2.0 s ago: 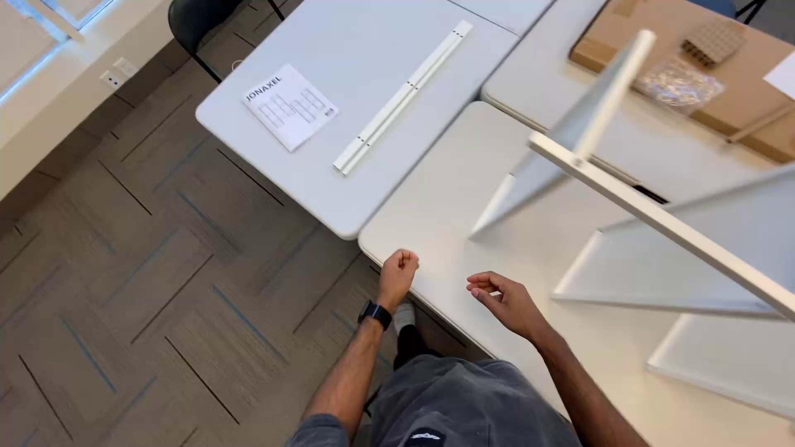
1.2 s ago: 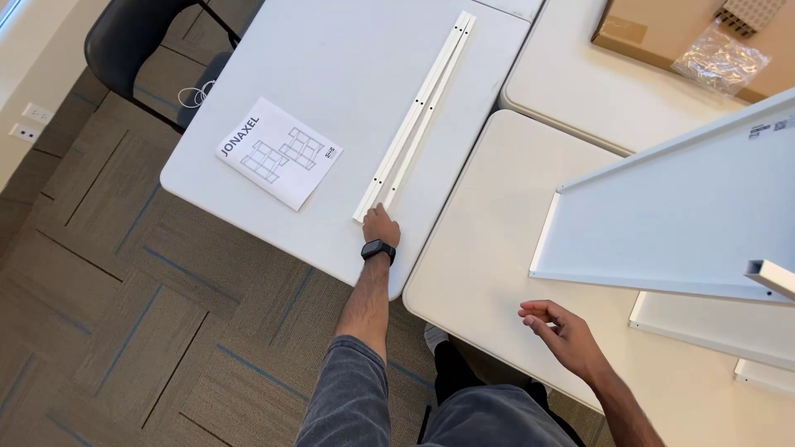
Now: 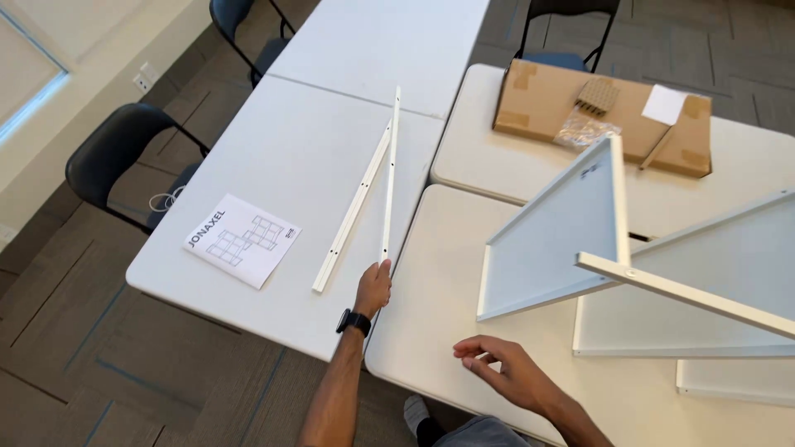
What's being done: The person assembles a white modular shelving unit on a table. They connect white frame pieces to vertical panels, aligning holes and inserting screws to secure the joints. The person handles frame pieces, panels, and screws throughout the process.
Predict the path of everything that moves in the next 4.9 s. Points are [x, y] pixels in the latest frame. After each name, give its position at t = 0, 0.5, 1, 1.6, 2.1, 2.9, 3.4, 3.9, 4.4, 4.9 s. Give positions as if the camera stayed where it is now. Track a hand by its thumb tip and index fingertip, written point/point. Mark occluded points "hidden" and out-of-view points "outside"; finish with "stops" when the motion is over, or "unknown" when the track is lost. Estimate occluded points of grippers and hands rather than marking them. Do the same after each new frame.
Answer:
long white frame bar with holes: [391, 178] [467, 76] [725, 23] outside outside [766, 160] [730, 163] [717, 162] stops
partly assembled white shelving unit: [671, 292] [671, 292] [671, 292] [671, 292] [671, 292] [652, 297] [655, 301] [673, 304] [686, 315] [706, 316]
left hand: [386, 259]/[384, 280] [430, 214]/[409, 236] [693, 212]/[690, 233] outside outside outside outside/[786, 286] outside/[778, 285] outside/[769, 284] [717, 239]/[691, 192]
right hand: [467, 360]/[457, 355] [686, 347]/[671, 321] outside outside outside outside outside outside/[794, 187] stops

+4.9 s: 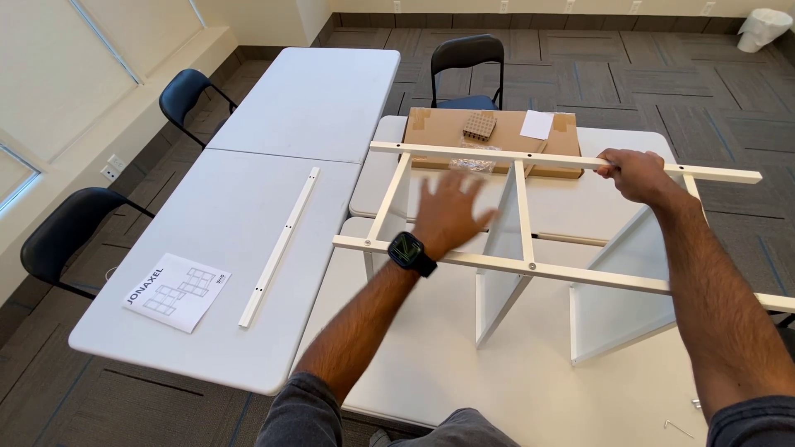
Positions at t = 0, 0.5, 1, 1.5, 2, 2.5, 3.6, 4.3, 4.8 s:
left hand: [497, 210]/[483, 180] [388, 190]/[388, 186] [384, 187]/[386, 185] [385, 187]/[387, 186] [390, 185]/[388, 185] [395, 170]/[384, 172] [398, 173]/[403, 137] stops
right hand: [615, 167]/[600, 172] [609, 163]/[595, 166] [610, 162]/[599, 168] [606, 162]/[599, 167] [613, 163]/[600, 167] [615, 164]/[603, 168] [622, 168]/[606, 169] [615, 167]/[605, 151] [669, 205]/[650, 189]

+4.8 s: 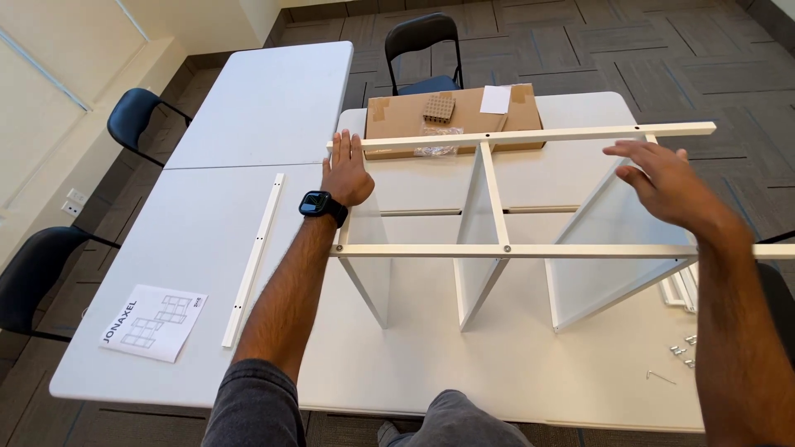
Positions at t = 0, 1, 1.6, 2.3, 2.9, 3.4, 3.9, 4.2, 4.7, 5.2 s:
long white frame bar with holes: [519, 137] [510, 137] [510, 138] [507, 138] [502, 138] [497, 139] [504, 139] [510, 137] [517, 136] [522, 138]
left hand: [357, 176]/[355, 136] [347, 178]/[344, 138] [352, 176]/[349, 136] [511, 147]/[498, 118] [491, 165]/[493, 128] [486, 168]/[487, 130] [487, 169]/[490, 127] stops
right hand: [624, 169]/[604, 155] [623, 256]/[607, 244] [619, 255]/[609, 246] [618, 255]/[609, 246] outside/[793, 258] [724, 349]/[715, 337] [693, 357]/[683, 345] [669, 355]/[666, 349] [666, 357]/[660, 350] [668, 361]/[657, 354]

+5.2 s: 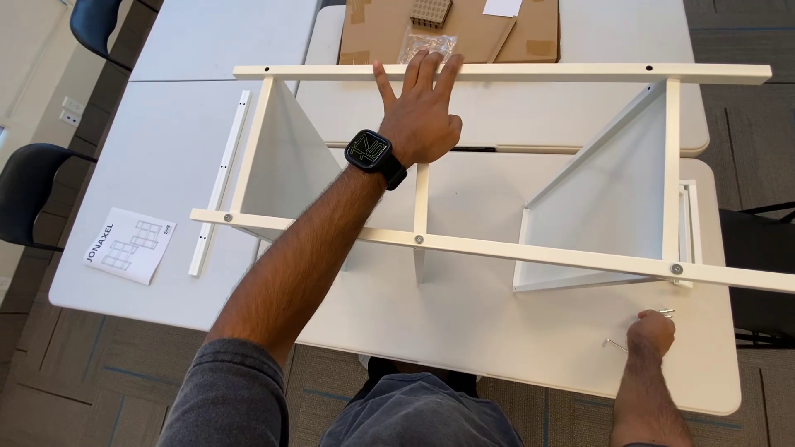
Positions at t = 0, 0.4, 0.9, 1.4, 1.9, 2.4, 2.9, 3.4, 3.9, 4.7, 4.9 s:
long white frame bar with holes: [491, 72] [491, 71] [491, 70] [489, 71] [484, 71] [470, 69] [455, 69] [451, 66] [461, 65] stops
small silver screw: hidden hidden hidden hidden [631, 310] [622, 304] [583, 308] [657, 175] [629, 136] [633, 126] [661, 69]
left hand: [447, 117]/[456, 57] [448, 116]/[458, 56] [449, 116]/[460, 55] [450, 116]/[460, 56] [451, 116]/[463, 57] [448, 114]/[458, 56] [435, 112]/[446, 51] [431, 109]/[444, 49] [439, 112]/[451, 52] stops
right hand: [647, 326]/[638, 316] [629, 323]/[618, 314] [623, 320]/[613, 313] [625, 321]/[614, 311] [628, 306]/[626, 306] [630, 307]/[615, 291] [586, 312]/[584, 303] [665, 163]/[675, 154] [615, 139]/[611, 148] [614, 134]/[615, 136] [652, 72]/[659, 71]

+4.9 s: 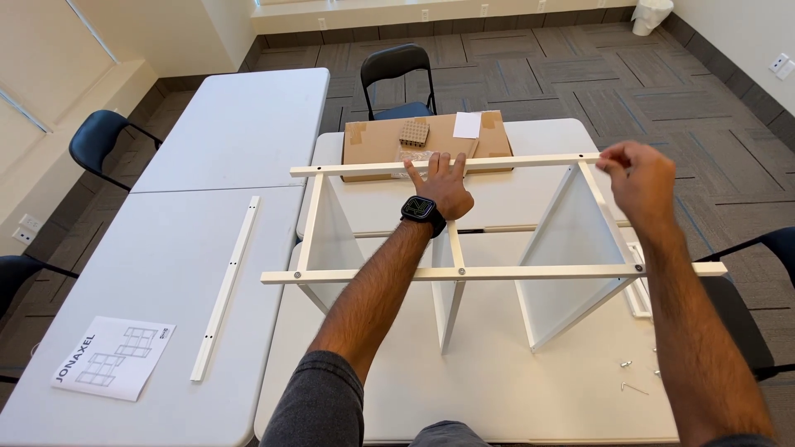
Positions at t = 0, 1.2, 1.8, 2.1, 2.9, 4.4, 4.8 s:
right hand: [597, 160]/[601, 159] [584, 150]/[588, 152] [584, 150]/[585, 150] [583, 150]/[583, 152] [591, 154]/[593, 159] [578, 153]/[600, 146] [589, 150]/[598, 155]

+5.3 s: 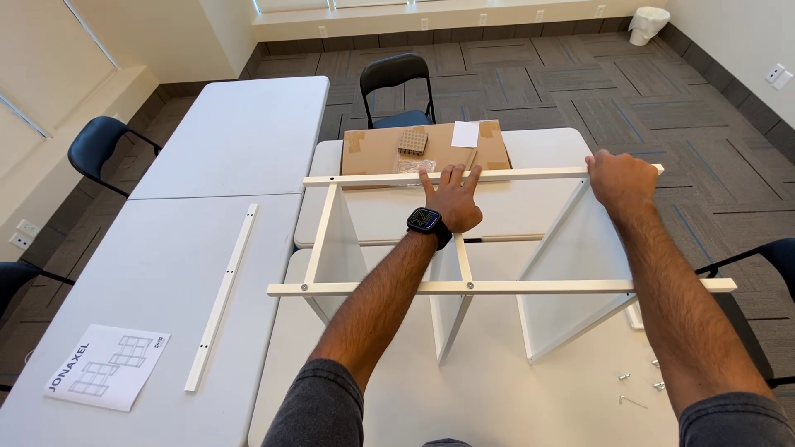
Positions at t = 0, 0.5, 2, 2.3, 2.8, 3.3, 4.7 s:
left hand: [471, 206]/[478, 168] [471, 207]/[477, 168] [471, 203]/[477, 169] [470, 202]/[476, 168] [443, 183]/[448, 170] [432, 186]/[443, 173] [446, 183]/[445, 174]
right hand: [590, 156]/[604, 174] [592, 162]/[599, 168] [606, 165]/[599, 168] [605, 163]/[601, 170] [594, 161]/[602, 165] stops

